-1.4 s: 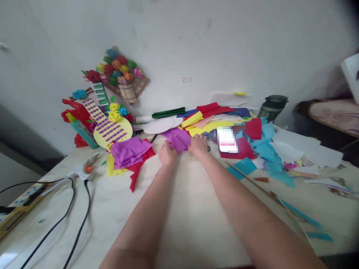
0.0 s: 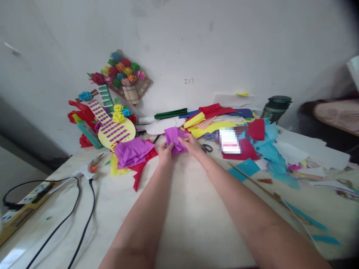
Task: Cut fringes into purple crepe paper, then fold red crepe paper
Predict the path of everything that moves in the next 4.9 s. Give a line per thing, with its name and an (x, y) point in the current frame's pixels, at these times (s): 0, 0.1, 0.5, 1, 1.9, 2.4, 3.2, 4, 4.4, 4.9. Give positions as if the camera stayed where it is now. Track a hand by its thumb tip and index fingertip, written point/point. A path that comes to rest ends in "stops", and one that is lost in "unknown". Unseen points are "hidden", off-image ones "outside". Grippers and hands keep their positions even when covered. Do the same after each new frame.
small purple crepe paper pieces: (175, 140) (177, 139) (171, 146) (171, 146) (170, 150) (171, 154) (180, 131) (185, 122) stops
left hand: (175, 142)/(172, 140) (175, 142)/(172, 140) (174, 141)/(174, 140) (167, 140)/(168, 140) (162, 140)/(162, 140) (155, 141)/(160, 144) (155, 141)/(165, 140) (161, 139)/(169, 138) (163, 138)/(172, 137) (155, 138)/(163, 137)
right hand: (179, 139)/(182, 138) (177, 141)/(180, 142) (175, 150)/(179, 152) (175, 152)/(175, 153) (175, 142)/(173, 148) (170, 151)/(177, 154) (184, 143)/(182, 138) (184, 130)/(184, 123) (184, 134)/(182, 131) (184, 148)/(181, 144)

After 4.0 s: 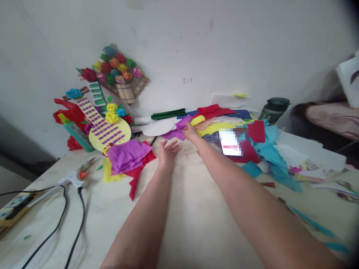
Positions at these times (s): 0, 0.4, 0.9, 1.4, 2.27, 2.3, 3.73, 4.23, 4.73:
left hand: (159, 141)/(167, 140) (162, 141)/(171, 139) (154, 141)/(162, 139) (176, 145)/(176, 146) (186, 146)/(176, 142) (185, 147)/(176, 142) (177, 146)/(174, 142) (139, 144)/(138, 143) (106, 157)/(106, 157)
right hand: (183, 131)/(183, 124) (183, 135)/(181, 133) (184, 150)/(180, 147) (180, 153)/(180, 146) (181, 155)/(178, 146) (180, 154)/(178, 145) (182, 146)/(185, 138) (182, 146)/(183, 146) (165, 157)/(164, 150)

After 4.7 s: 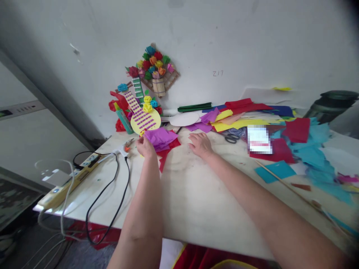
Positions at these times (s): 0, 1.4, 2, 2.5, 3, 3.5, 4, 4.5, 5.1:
stack of purple crepe paper sheets: (160, 138) (160, 134) (159, 133) (160, 134) (159, 130) (189, 123) (191, 129) (195, 128) (195, 128)
stack of red crepe paper sheets: (170, 147) (170, 147) (170, 147) (170, 147) (170, 147) (170, 147) (170, 147) (161, 140) (164, 137)
right hand: (189, 144)/(188, 138) (161, 142)/(161, 142) (162, 138)/(163, 142) (162, 140)/(163, 142) (167, 132)/(167, 133) (196, 124)/(195, 124) (198, 128)/(202, 123) (172, 141)/(177, 139) (175, 135)/(176, 136)

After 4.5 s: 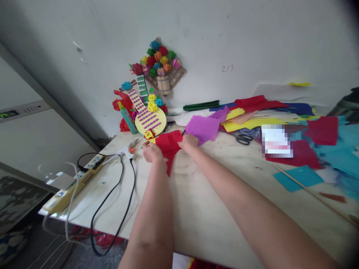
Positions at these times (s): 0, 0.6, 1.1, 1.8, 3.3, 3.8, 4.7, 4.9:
stack of red crepe paper sheets: (169, 142) (173, 139) (181, 144) (195, 142) (230, 177) (237, 187) (233, 178) (234, 182)
narrow red crepe paper scrap: (169, 167) (169, 167) (172, 166) (177, 166) (189, 172) (191, 172) (194, 158) (193, 158)
left hand: (150, 145)/(149, 142) (151, 143)/(151, 140) (173, 143)/(176, 138) (172, 138)/(175, 134) (187, 163)/(183, 163) (186, 164)/(185, 160) (194, 157)/(191, 149) (192, 157)/(191, 148)
right hand: (178, 142)/(183, 139) (182, 135)/(183, 136) (184, 135)/(189, 135) (197, 140)/(201, 132) (225, 154)/(230, 141) (225, 151)/(223, 145) (220, 156)/(219, 151) (221, 153)/(217, 152)

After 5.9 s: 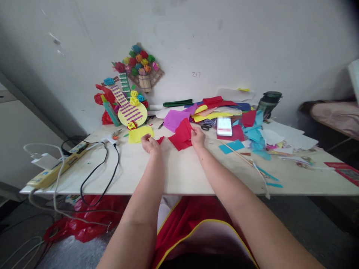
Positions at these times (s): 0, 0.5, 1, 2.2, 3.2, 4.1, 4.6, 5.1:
left hand: (150, 140)/(149, 135) (164, 139)/(160, 142) (159, 142)/(159, 141) (171, 137)/(172, 127) (169, 132)/(172, 130) (168, 133)/(164, 136) (168, 135)/(162, 131) (167, 133)/(164, 136)
right hand: (192, 130)/(191, 128) (192, 131)/(190, 128) (192, 131)/(190, 128) (183, 134)/(179, 129) (184, 131)/(184, 130) (182, 137)/(181, 135) stops

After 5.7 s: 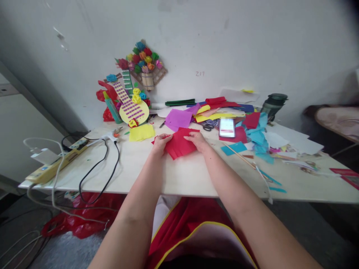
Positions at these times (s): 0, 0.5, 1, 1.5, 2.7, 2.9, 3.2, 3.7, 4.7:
left hand: (173, 136)/(171, 137) (173, 134)/(175, 136) (178, 142)/(177, 141) (176, 141)/(177, 137) (176, 143)/(179, 137) (176, 143)/(179, 137) (175, 142)/(179, 137) (180, 141)/(180, 141) (177, 137)/(175, 140)
right hand: (183, 137)/(184, 136) (183, 139)/(183, 138) (183, 140)/(183, 139) (185, 140)/(182, 136) (188, 134)/(186, 138) (186, 133)/(185, 136) (183, 137)/(187, 141) (182, 139)/(185, 142) (189, 129)/(186, 133)

